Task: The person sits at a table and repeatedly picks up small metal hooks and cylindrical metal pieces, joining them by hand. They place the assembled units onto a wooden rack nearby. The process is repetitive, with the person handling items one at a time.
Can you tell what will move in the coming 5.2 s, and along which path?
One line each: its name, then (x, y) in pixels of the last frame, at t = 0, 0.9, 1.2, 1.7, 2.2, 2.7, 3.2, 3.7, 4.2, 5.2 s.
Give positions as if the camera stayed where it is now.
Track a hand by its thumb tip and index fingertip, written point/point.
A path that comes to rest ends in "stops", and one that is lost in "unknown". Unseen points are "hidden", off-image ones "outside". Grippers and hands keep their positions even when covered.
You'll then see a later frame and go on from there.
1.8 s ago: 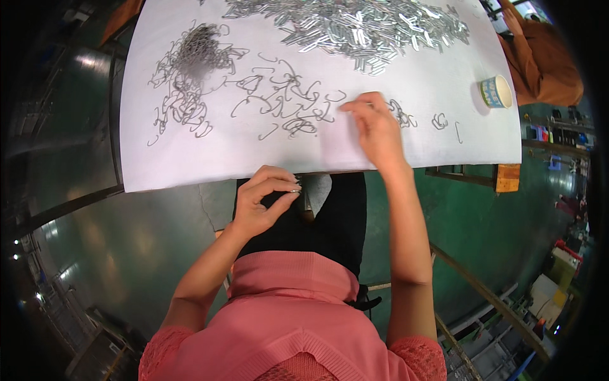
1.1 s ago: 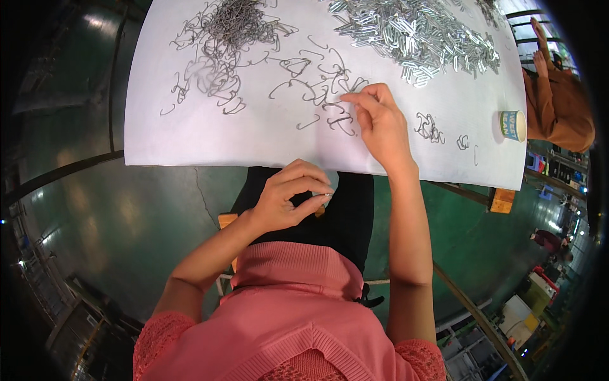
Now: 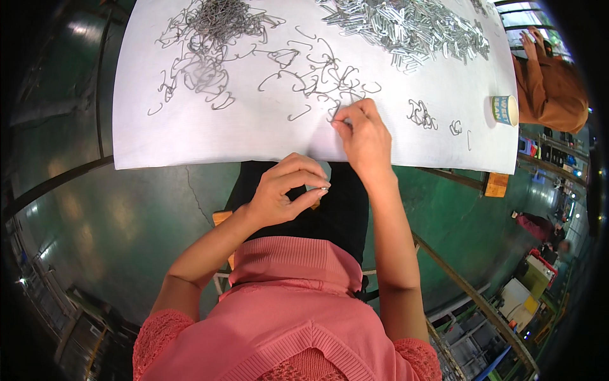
chain of metal hooks and links: (324, 189) (334, 187) (339, 190) (349, 174) (364, 175) (378, 170) (386, 180) (390, 185) (368, 181) (363, 184)
metal wire hook: (334, 115) (382, 109) (373, 106) (379, 128) (372, 178) (389, 170) hidden hidden hidden hidden
small silver metal link: hidden hidden hidden hidden hidden hidden hidden hidden (341, 47) (376, 168)
left hand: (319, 191)/(324, 186) (329, 191)/(333, 186) (333, 193)/(339, 188) (344, 180)/(349, 173) (358, 180)/(367, 169) (365, 174)/(380, 158) (365, 50)/(370, 42) (357, 26)/(362, 23) (341, 52)/(337, 50) (373, 172)/(370, 167)
right hand: (339, 123)/(342, 121) (389, 111)/(390, 108) (379, 108)/(381, 106) (385, 128)/(380, 125) (381, 173)/(378, 171) (389, 172)/(388, 170) (402, 187)/(400, 184) (403, 193)/(399, 188) (382, 184)/(375, 176) (371, 191)/(381, 188)

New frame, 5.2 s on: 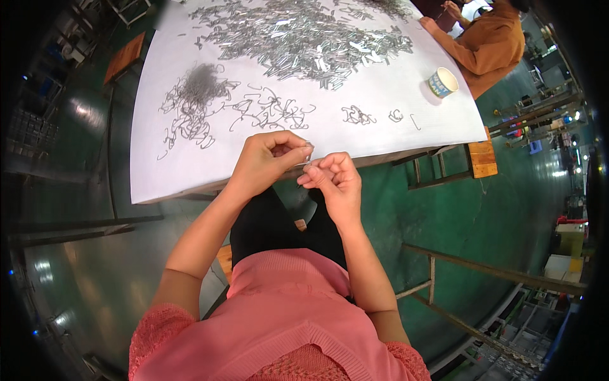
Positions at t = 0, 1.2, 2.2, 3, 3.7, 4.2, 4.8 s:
chain of metal hooks and links: (304, 165) (308, 181) (309, 171) (312, 173) (323, 167) (313, 172) (310, 177)
metal wire hook: hidden (281, 128) (319, 138) (327, 164) (330, 167) (319, 170) hidden
small silver metal link: hidden hidden hidden hidden (297, 75) (312, 153) (309, 175)
left hand: (306, 151)/(307, 151) (306, 186)/(307, 180) (304, 177)/(307, 170) (312, 178)/(312, 161) (296, 76)/(294, 73) (307, 159)/(308, 157) (304, 182)/(303, 176)
right hand: (312, 168)/(321, 165) (290, 130)/(290, 127) (321, 135)/(319, 139) (326, 169)/(326, 170) (327, 171)/(328, 170) (317, 176)/(319, 174) (314, 184)/(318, 178)

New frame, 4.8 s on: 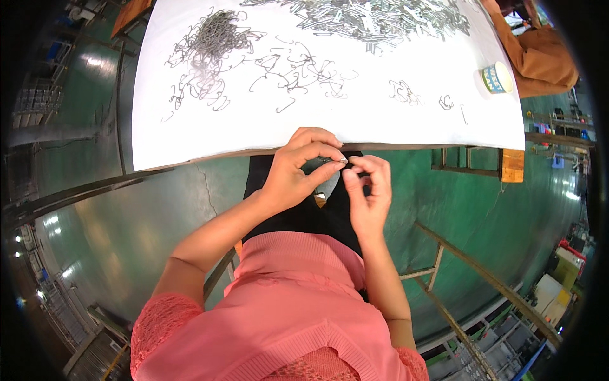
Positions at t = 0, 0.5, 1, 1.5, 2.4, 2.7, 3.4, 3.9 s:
metal wire hook: hidden (296, 90) (331, 100) (355, 146) (361, 163) (367, 161) (358, 155) (356, 159)
small silver metal link: hidden hidden hidden hidden hidden (311, 24) (361, 120) (362, 145)
left hand: (336, 168)/(336, 160) (328, 165)/(329, 157) (333, 163)/(332, 156) (336, 162)/(337, 155) (321, 102)/(321, 93) (309, 28)/(311, 21) (353, 130)/(355, 124) (352, 151)/(354, 143)
right hand: (347, 171)/(352, 163) (305, 91)/(307, 89) (331, 99)/(332, 99) (360, 146)/(371, 138) (359, 168)/(377, 176) (364, 167)/(381, 175) (358, 165)/(374, 171) (355, 166)/(369, 176)

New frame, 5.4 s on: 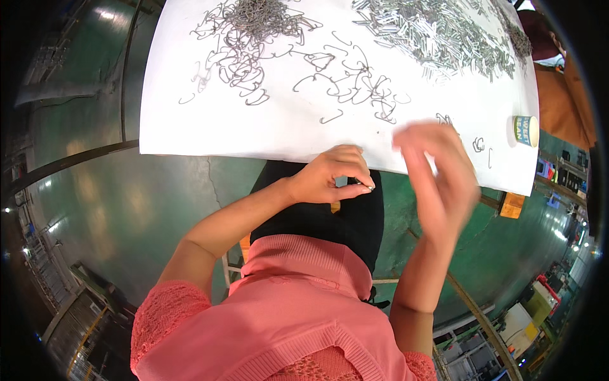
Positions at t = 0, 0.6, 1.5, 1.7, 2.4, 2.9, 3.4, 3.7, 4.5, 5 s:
metal wire hook: hidden hidden (387, 91) (411, 104) (411, 104) hidden hidden hidden hidden hidden
metal wire hook: hidden hidden hidden hidden hidden hidden hidden hidden (387, 96) (411, 104)
right hand: (414, 146)/(403, 133) (345, 87)/(344, 77) (393, 93)/(387, 91) (430, 101)/(426, 102) (384, 111)/(366, 93) (392, 99)/(372, 82) (383, 87)/(365, 72) (380, 91)/(378, 85) (391, 96)/(394, 95) (335, 82)/(339, 79)

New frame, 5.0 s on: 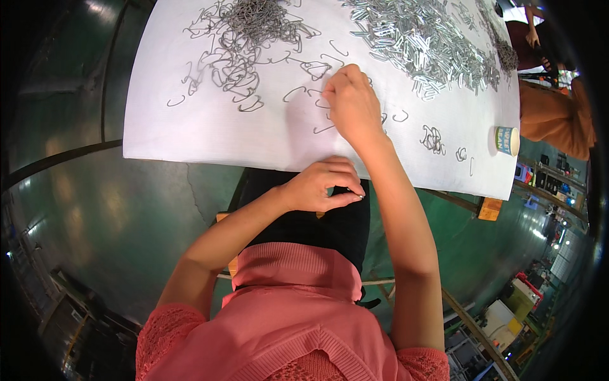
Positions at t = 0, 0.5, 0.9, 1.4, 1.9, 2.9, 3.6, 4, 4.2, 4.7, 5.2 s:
metal wire hook: hidden hidden hidden hidden hidden hidden hidden hidden hidden (341, 81) (412, 106)
right hand: (327, 91)/(331, 89) (336, 100)/(338, 95) (325, 106)/(332, 91) (328, 101)/(335, 98) (342, 106)/(343, 95) (333, 103)/(333, 93) (332, 102)/(337, 100) (352, 94)/(350, 88) (339, 92)/(338, 89) (347, 89)/(352, 87) (413, 118)/(417, 114)

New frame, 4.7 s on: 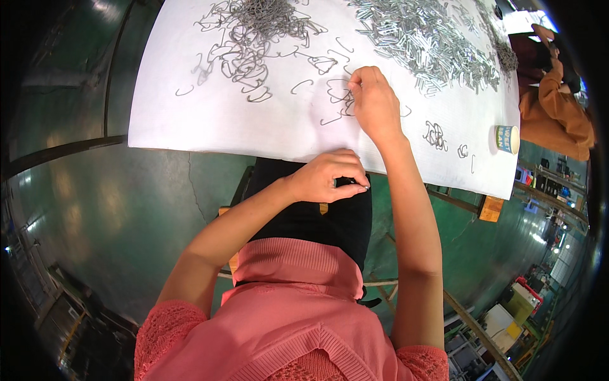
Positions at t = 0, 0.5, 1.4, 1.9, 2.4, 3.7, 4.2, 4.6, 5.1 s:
chain of metal hooks and links: (366, 188) (358, 185) (356, 184) (360, 186) (362, 187) (362, 188) (362, 187) (359, 185) (353, 182)
metal wire hook: (348, 75) (415, 103) (477, 165) (477, 165) (477, 165) (477, 165) (477, 165) (477, 165) hidden
metal wire hook: hidden hidden hidden hidden hidden (368, 98) (359, 130) stops
metal wire hook: hidden hidden hidden hidden hidden hidden (387, 112) (382, 109) (471, 154)
left hand: (361, 191)/(363, 187) (353, 188)/(357, 185) (351, 185)/(357, 182) (354, 188)/(360, 184) (358, 190)/(361, 184) (357, 191)/(361, 187) (355, 189)/(361, 185) (354, 188)/(360, 183) (348, 182)/(354, 180)
right hand: (352, 85)/(357, 83) (416, 115)/(420, 111) (390, 115)/(392, 113) (364, 107)/(367, 104) (372, 111)/(377, 107) (384, 94)/(386, 94) (386, 102)/(386, 92) (387, 98)/(385, 96) (480, 153)/(477, 152)

